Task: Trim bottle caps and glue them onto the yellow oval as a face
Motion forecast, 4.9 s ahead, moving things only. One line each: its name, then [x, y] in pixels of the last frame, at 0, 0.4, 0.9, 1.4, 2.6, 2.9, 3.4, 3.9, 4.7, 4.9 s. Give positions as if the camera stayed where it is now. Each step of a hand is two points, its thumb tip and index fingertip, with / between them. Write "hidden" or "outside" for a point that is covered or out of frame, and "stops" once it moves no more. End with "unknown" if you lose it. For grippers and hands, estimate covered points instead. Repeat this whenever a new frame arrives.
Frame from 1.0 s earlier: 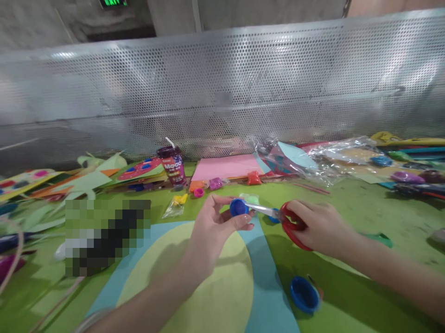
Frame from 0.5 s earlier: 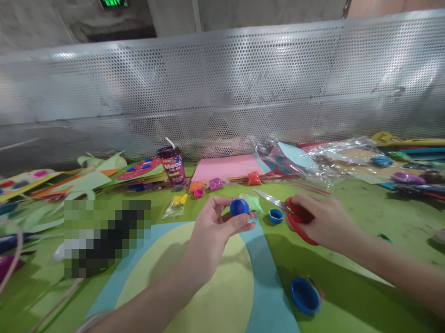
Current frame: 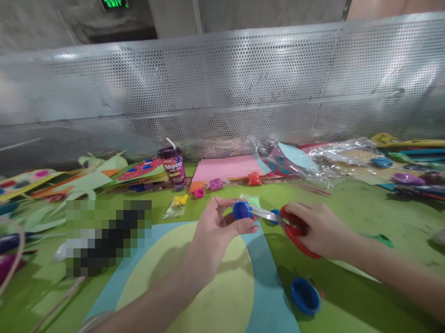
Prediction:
dark blue bottle cap with pink top: [242, 211] [242, 211] [240, 209] [252, 220] [242, 214] [242, 213] [240, 212] stops
red-handled scissors: [284, 220] [285, 220] [284, 220] [291, 207] [286, 221] [285, 221] [285, 223] stops
left hand: [252, 217]/[235, 207] [252, 216]/[233, 207] [250, 212]/[233, 205] [263, 226]/[246, 215] [256, 222]/[235, 211] [254, 219]/[234, 208] [252, 220]/[233, 209] [249, 218]/[229, 210] stops
right hand: [289, 221]/[285, 221] [291, 219]/[284, 218] [290, 219]/[285, 218] [296, 207]/[292, 207] [293, 222]/[286, 222] [292, 223]/[286, 224] [292, 225]/[286, 225] [293, 225]/[286, 227] [289, 231]/[289, 233] [290, 227]/[287, 229]

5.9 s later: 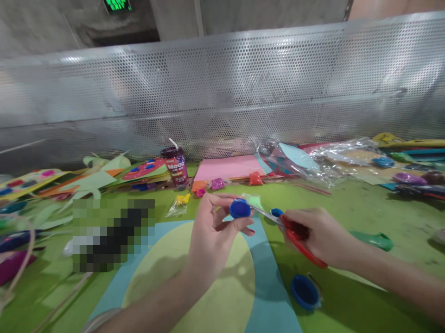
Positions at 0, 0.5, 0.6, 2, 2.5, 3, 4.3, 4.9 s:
left hand: [251, 215]/[232, 206] [250, 211]/[230, 202] [251, 212]/[231, 203] [251, 213]/[236, 203] [247, 209]/[243, 193] [247, 209]/[243, 194] [241, 207]/[249, 196] [242, 205]/[251, 204]
right hand: [293, 230]/[289, 238] [286, 233]/[290, 237] [286, 230]/[287, 234] [286, 232]/[290, 235] [290, 223]/[287, 223] [294, 223]/[288, 227] [295, 220]/[290, 224] [295, 222]/[292, 229]

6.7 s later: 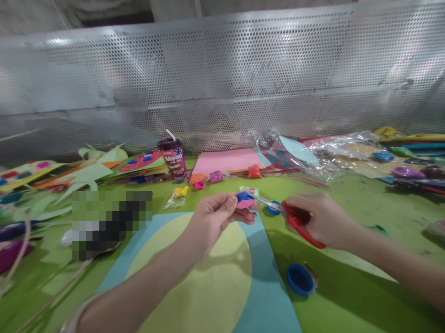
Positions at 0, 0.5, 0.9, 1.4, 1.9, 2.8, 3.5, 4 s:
dark blue bottle cap with pink top: [245, 200] [243, 199] [243, 198] [243, 198] [244, 201] [242, 201] [215, 191] [236, 206]
red-handled scissors: [286, 212] [289, 217] [288, 217] [286, 216] [286, 210] [293, 200] [298, 192] hidden
left hand: [241, 196]/[253, 205] [239, 195]/[251, 204] [239, 195]/[250, 204] [240, 194]/[250, 205] [241, 196]/[250, 207] [238, 194]/[251, 205] [212, 185]/[223, 188] [235, 194]/[241, 209]
right hand: [295, 217]/[295, 223] [288, 232]/[294, 233] [285, 235]/[291, 233] [279, 228]/[288, 229] [287, 216]/[288, 217] [297, 199]/[295, 203] [302, 198]/[298, 191] unknown

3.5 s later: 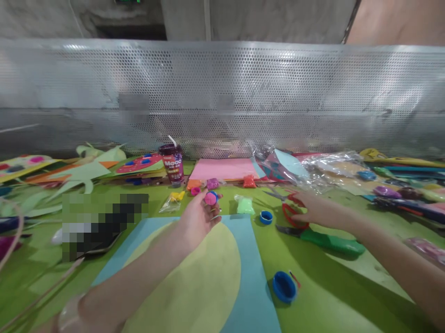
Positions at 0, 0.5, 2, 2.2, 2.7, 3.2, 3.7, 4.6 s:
dark blue bottle cap with pink top: [211, 198] [230, 213] [226, 210] [225, 208] [225, 209] [225, 209] [225, 208] [227, 211]
red-handled scissors: [288, 203] hidden [266, 229] [265, 227] [266, 230] [267, 233] stops
left hand: [209, 192]/[219, 196] [229, 202]/[234, 217] [220, 200]/[224, 215] [220, 200]/[223, 213] [221, 200]/[224, 213] [221, 201]/[224, 212] [221, 200]/[223, 214] [224, 202]/[239, 206]

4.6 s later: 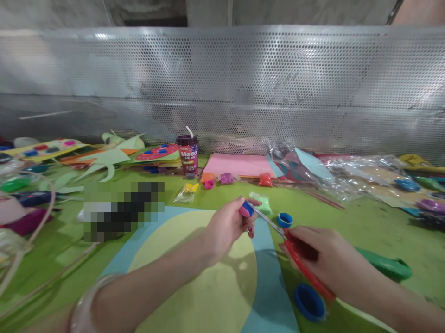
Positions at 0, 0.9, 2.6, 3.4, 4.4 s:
dark blue bottle cap with pink top: [246, 209] [248, 209] [230, 208] stops
red-handled scissors: [289, 240] [288, 239] [322, 213] [320, 214] [341, 215]
blue bottle cap: [309, 302] [309, 302] [309, 302] [309, 302] [284, 232]
left hand: [242, 199]/[259, 205] [245, 197]/[260, 201] [263, 282]/[253, 240] [259, 285]/[270, 297] [276, 234]/[285, 230]
right hand: [290, 243]/[288, 251] [287, 242]/[292, 257] [324, 217]/[327, 218] [315, 209]/[314, 205] [291, 242]/[296, 247]

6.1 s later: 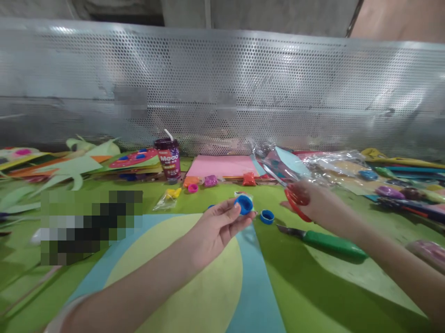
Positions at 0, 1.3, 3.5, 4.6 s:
red-handled scissors: [291, 193] [277, 212] hidden [302, 207]
blue bottle cap: [243, 204] [233, 194] [235, 199] [246, 204]
green utility knife: [327, 242] [327, 242] [327, 242] [272, 223]
left hand: [240, 207]/[243, 201] [231, 194]/[228, 188] [232, 196]/[229, 191] [244, 205]/[240, 201]
right hand: [286, 203]/[291, 194] [272, 217]/[278, 217] unknown

